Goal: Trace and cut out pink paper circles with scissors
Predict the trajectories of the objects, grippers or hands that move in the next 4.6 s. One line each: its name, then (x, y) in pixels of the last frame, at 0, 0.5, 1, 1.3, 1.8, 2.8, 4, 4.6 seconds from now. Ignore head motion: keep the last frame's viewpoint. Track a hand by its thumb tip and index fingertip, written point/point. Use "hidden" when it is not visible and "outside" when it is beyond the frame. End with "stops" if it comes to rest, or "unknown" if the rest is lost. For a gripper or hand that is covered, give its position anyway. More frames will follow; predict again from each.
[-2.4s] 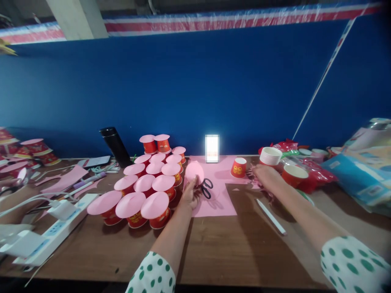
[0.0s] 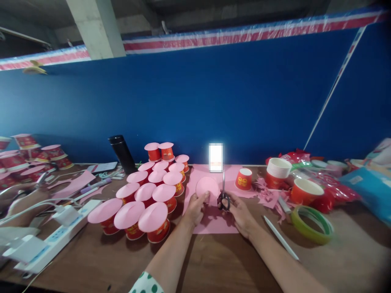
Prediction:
right hand: (223, 201)/(222, 191) (220, 204)/(219, 193) (219, 204)/(220, 193) (219, 204)/(219, 194) (219, 205)/(219, 194) (218, 206)/(217, 198) stops

